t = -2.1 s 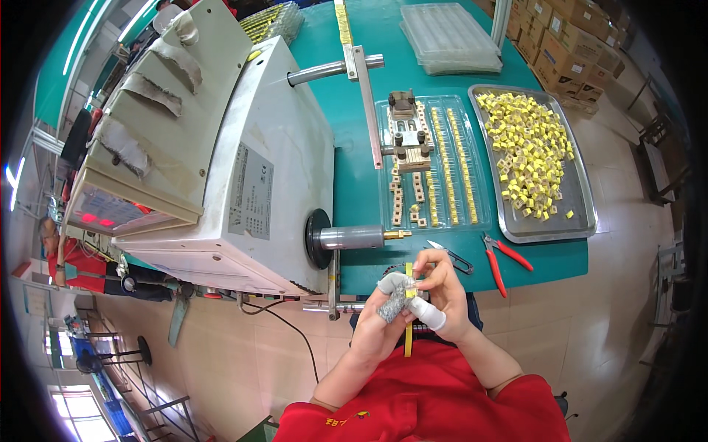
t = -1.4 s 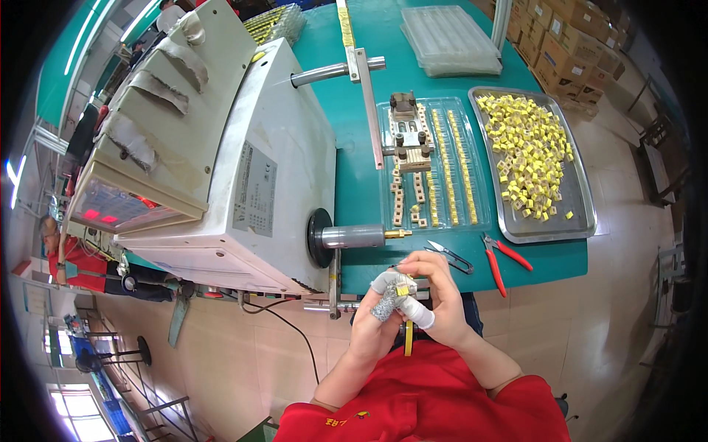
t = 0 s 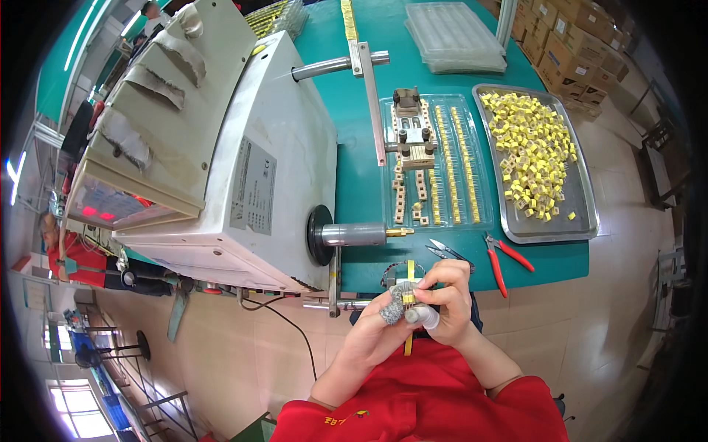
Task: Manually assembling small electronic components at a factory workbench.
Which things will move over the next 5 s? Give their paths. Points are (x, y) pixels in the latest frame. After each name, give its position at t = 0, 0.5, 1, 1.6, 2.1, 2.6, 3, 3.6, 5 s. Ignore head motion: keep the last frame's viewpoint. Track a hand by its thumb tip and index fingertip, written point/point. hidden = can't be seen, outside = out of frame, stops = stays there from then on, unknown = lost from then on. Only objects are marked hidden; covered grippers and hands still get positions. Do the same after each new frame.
left hand: (397, 304)/(420, 286) (401, 310)/(414, 286) (405, 307)/(411, 287) (399, 305)/(405, 284) (401, 308)/(405, 290) (388, 304)/(400, 278) (397, 303)/(407, 281) (402, 305)/(408, 286) (407, 300)/(405, 273)

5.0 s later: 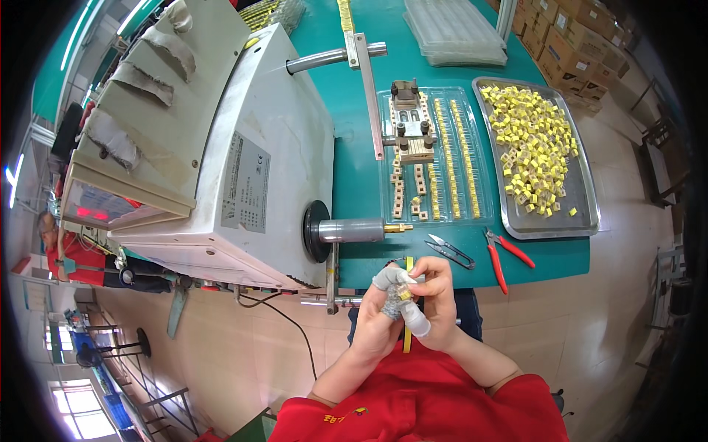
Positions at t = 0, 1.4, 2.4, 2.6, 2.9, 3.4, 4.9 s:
small yellow-taped transformer bobbin: (405, 293) (441, 149) hidden hidden hidden hidden hidden
small yellow-taped transformer bobbin: hidden hidden hidden hidden hidden (444, 333) (438, 279)
left hand: (405, 298)/(404, 270) (360, 287)/(385, 290) (366, 290)/(387, 295) (366, 290)/(388, 294) (383, 292)/(405, 296) (429, 324)/(452, 323) (431, 285)/(444, 265)
right hand: (396, 306)/(412, 290) (451, 160)/(448, 147) (444, 139)/(438, 132) (444, 141)/(439, 133) (461, 168)/(467, 162) (456, 339)/(460, 326) (442, 286)/(449, 271)

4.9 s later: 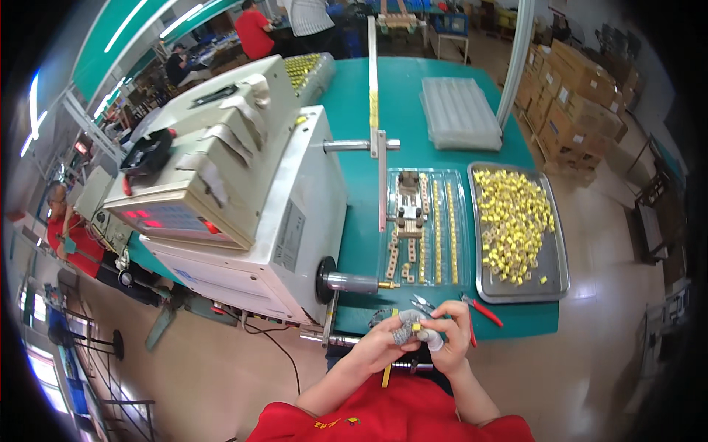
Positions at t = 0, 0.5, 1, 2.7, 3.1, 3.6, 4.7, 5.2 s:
small yellow-taped transformer bobbin: (416, 327) (401, 324) (404, 325) (399, 324) (395, 324) (398, 321) (398, 315) (393, 315)
left hand: (410, 331)/(422, 318) (396, 325)/(402, 314) (404, 324)/(405, 314) (395, 325)/(398, 308) (393, 325)/(394, 317) (387, 324)/(394, 303) (398, 328)/(388, 305) (377, 317)/(397, 310)
right hand: (418, 332)/(425, 321) (406, 322)/(410, 319) (405, 329)/(410, 320) (398, 333)/(407, 320) (395, 333)/(403, 322) (395, 329)/(397, 309) (399, 325)/(407, 306) (405, 331)/(407, 309)

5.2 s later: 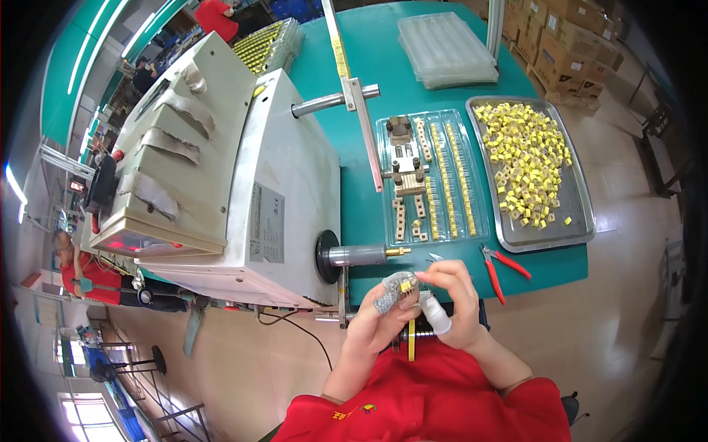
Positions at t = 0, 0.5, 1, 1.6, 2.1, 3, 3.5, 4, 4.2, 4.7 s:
small yellow-taped transformer bobbin: (406, 286) (412, 293) (416, 299) (415, 300) (411, 293) (412, 293) (417, 304) (411, 296) (411, 298) (406, 289)
left hand: (388, 292)/(411, 278) (405, 299)/(422, 285) (416, 307)/(427, 287) (412, 301)/(416, 288) (409, 298)/(413, 283) (406, 302)/(411, 284) (419, 307)/(420, 291) (406, 303)/(410, 278) (407, 303)/(410, 282) (401, 305)/(403, 283)
right hand: (422, 302)/(421, 278) (418, 304)/(422, 286) (418, 296)/(431, 290) (417, 305)/(423, 295) (422, 300)/(423, 289) (411, 309)/(421, 292) (416, 324)/(429, 300) (406, 314)/(418, 294) (408, 314)/(420, 293) (411, 305)/(417, 284)

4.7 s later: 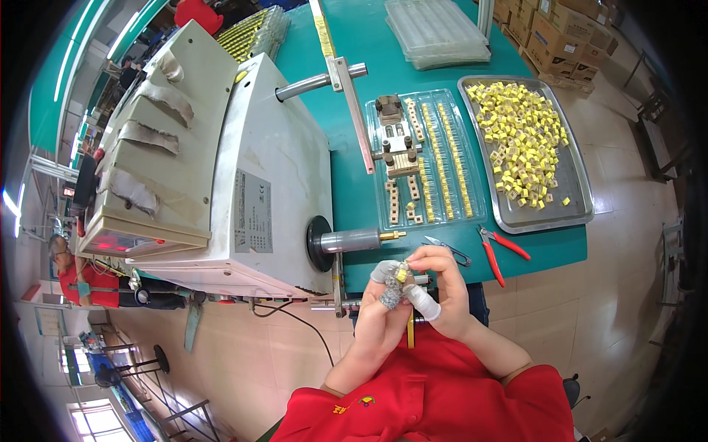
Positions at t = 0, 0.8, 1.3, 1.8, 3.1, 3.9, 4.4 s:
small yellow-taped transformer bobbin: (402, 274) (402, 286) (402, 296) (395, 284) (406, 287) (402, 268) hidden
left hand: (397, 291)/(399, 267) (411, 290)/(391, 281) (413, 297)/(397, 295) (403, 293)/(390, 282) (412, 301)/(395, 264) (389, 278)/(403, 258) (376, 254)/(406, 258)
right hand: (408, 290)/(414, 268) (412, 294)/(417, 284) (406, 304)/(411, 292) (409, 298)/(411, 282) (410, 303)/(409, 271) (421, 280)/(419, 241) (428, 249)/(424, 235)

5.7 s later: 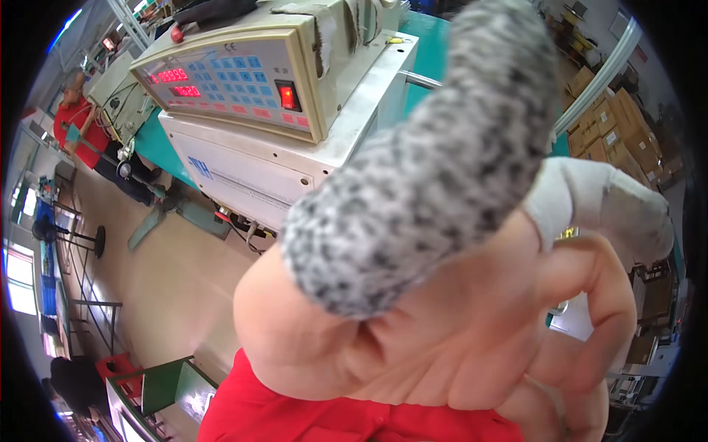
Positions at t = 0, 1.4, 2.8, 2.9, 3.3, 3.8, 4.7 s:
left hand: (298, 119)/(437, 102) (371, 343)/(424, 314) (421, 288)/(437, 288) (420, 289)/(437, 287) (421, 291)/(436, 286) (422, 283)/(433, 276) (422, 293)/(430, 281)
right hand: (483, 187)/(483, 176) (482, 271)/(489, 269) (436, 287)/(435, 285) (435, 288)/(434, 286) (434, 288)/(432, 283) (422, 294)/(438, 281) (424, 301)/(434, 289)

